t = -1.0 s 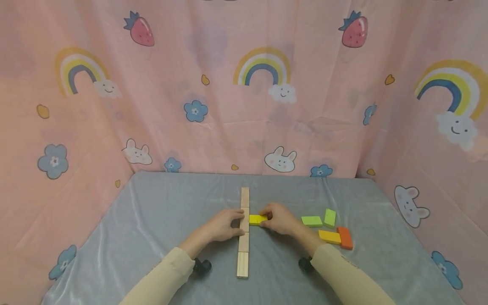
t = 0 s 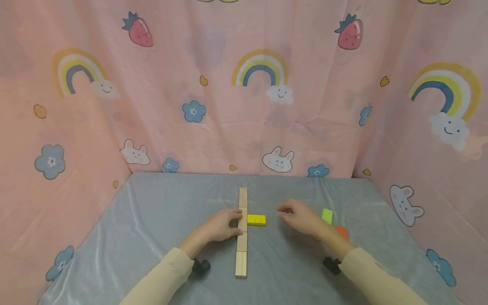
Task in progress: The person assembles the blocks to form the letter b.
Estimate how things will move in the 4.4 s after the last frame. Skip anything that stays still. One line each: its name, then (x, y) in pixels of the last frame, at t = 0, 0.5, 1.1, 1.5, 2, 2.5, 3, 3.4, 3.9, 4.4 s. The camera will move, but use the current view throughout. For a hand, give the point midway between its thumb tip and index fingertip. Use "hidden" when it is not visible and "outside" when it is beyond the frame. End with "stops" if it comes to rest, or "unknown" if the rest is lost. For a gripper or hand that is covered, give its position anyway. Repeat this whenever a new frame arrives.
light green block: (309, 220) (309, 220) (309, 220) (309, 221) (308, 220) (302, 220) (289, 219) (281, 220) (277, 220) (276, 220)
right hand: (285, 213) (299, 213) (314, 217) (317, 219) (316, 220) (310, 219) (298, 219) (291, 220) (286, 221) (285, 221)

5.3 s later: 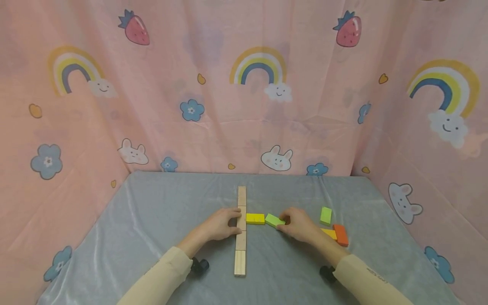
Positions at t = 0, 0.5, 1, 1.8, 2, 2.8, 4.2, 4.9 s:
yellow-orange block: (329, 233) (329, 233) (329, 233) hidden hidden (323, 234) (316, 241) (309, 240)
right hand: (285, 223) (284, 224) (290, 223) (307, 224) (312, 224) (330, 231) (320, 241) (311, 239)

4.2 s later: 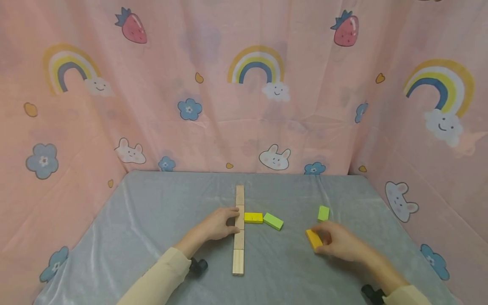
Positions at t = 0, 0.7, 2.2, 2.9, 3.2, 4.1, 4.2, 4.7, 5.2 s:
yellow-orange block: (314, 240) (306, 239) (289, 237) stops
right hand: (317, 239) (309, 237) (292, 236) (291, 237) (291, 237) (307, 234) (311, 233) (326, 226) (337, 228)

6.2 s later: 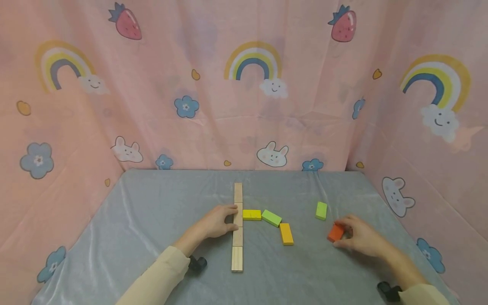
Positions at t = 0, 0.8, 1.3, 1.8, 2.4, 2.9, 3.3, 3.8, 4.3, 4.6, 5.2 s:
red-orange block: (336, 232) (319, 234) (304, 238) (289, 241) (280, 249) (279, 251) stops
right hand: (338, 233) (321, 233) (306, 236) (292, 241) (283, 249) (283, 252) stops

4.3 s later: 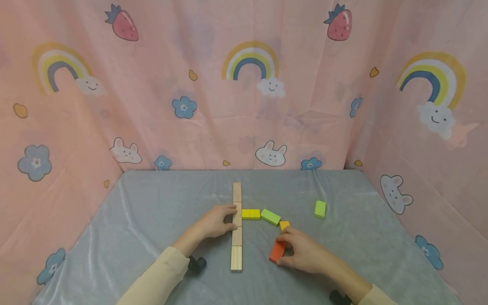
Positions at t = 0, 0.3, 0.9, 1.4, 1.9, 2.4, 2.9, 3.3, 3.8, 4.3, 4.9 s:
right hand: (281, 251) (279, 251) (283, 253) (283, 253) (295, 235) (311, 214) (321, 201) (322, 201) (326, 208) (326, 213) (324, 215)

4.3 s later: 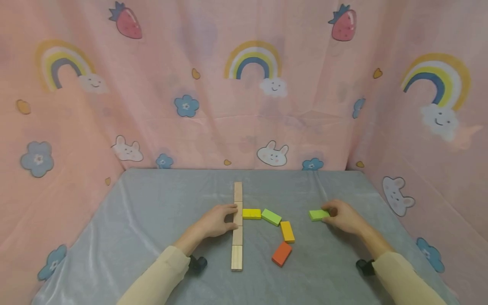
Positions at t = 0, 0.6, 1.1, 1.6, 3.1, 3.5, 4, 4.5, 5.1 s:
light green block: (319, 215) (317, 216) (314, 217) (305, 221) (270, 244) (263, 253) (257, 259) (255, 263) (255, 265)
right hand: (327, 213) (325, 216) (322, 217) (314, 221) (280, 245) (272, 254) (266, 261) (264, 265) (264, 265)

